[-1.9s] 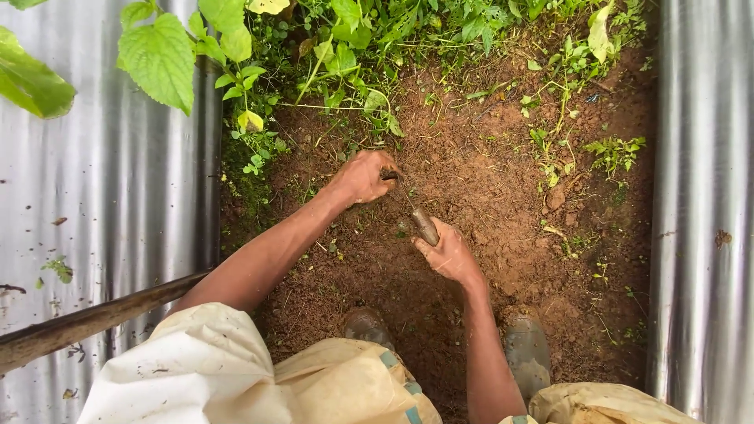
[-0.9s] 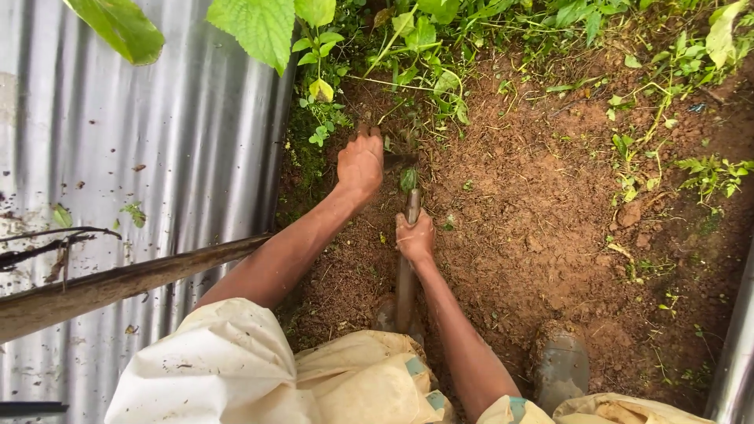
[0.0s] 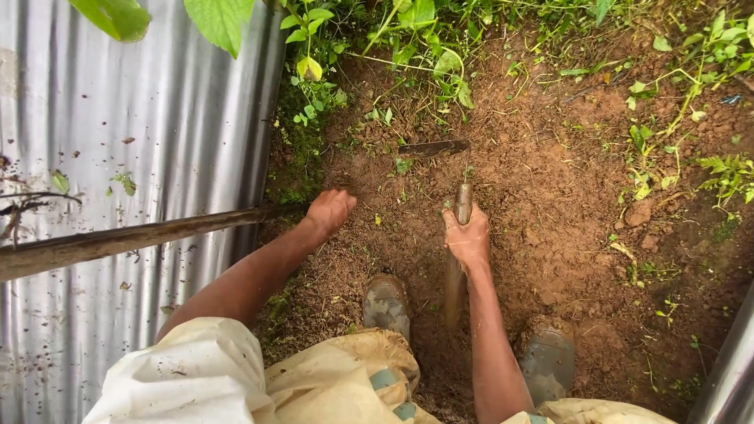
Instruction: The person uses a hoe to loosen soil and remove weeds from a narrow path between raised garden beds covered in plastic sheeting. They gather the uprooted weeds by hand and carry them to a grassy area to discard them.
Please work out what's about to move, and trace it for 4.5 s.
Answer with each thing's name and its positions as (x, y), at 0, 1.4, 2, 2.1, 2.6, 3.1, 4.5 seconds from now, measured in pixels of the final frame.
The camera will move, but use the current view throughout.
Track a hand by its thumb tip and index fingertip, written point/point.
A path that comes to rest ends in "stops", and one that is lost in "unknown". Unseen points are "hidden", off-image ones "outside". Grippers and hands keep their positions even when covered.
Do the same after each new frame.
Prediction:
small hand hoe with wooden handle: (463, 205) (448, 190) (498, 216) (497, 218) (466, 173) (487, 177) (526, 146)
left hand: (332, 203)/(334, 193) (425, 148)/(431, 144) (387, 157)/(389, 153) (383, 153)/(385, 149) (389, 163)/(385, 162) (398, 122)/(401, 115) (408, 132)/(408, 133)
right hand: (450, 216)/(454, 216) (438, 209)/(445, 199) (482, 237)/(485, 233) (483, 239)/(487, 236) (452, 188)/(461, 184) (478, 195)/(480, 194) (498, 162)/(509, 166)

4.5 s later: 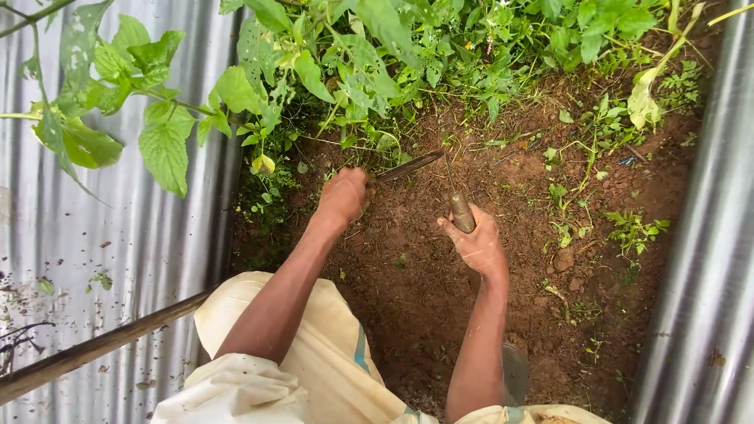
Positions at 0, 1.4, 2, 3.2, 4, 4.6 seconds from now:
small hand hoe with wooden handle: (461, 211) (431, 225) (486, 210) (637, 257) (588, 318) (601, 330)
left hand: (364, 199)/(364, 198) (396, 199)/(400, 176) (374, 193)/(376, 166) (622, 213)/(625, 206) (591, 237)/(599, 232) (610, 227)/(614, 221)
right hand: (439, 226)/(449, 227) (415, 244)/(424, 240) (461, 219)/(471, 225) (616, 230)/(609, 238) (573, 293)/(566, 297) (587, 305)/(582, 312)

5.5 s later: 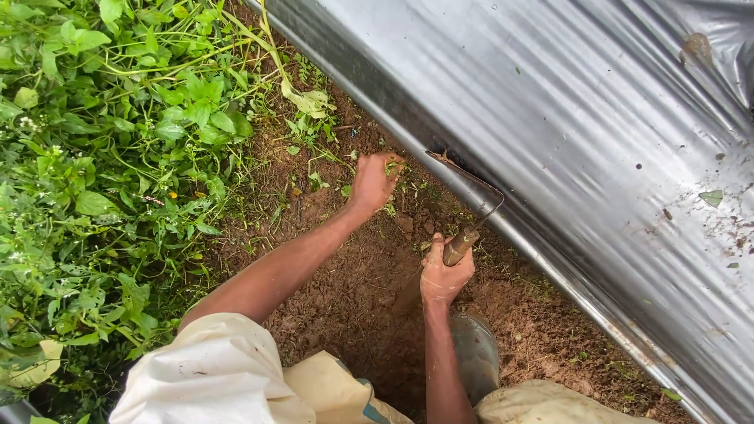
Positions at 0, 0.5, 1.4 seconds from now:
small hand hoe with wooden handle: (463, 240) (462, 239) (441, 239)
small leafy green weed: (395, 168) (406, 186) hidden
left hand: (394, 181)/(399, 168) (419, 192)/(407, 177) (378, 203)/(380, 187)
right hand: (439, 236)/(440, 243) (438, 235)/(440, 243) (419, 242)/(422, 251)

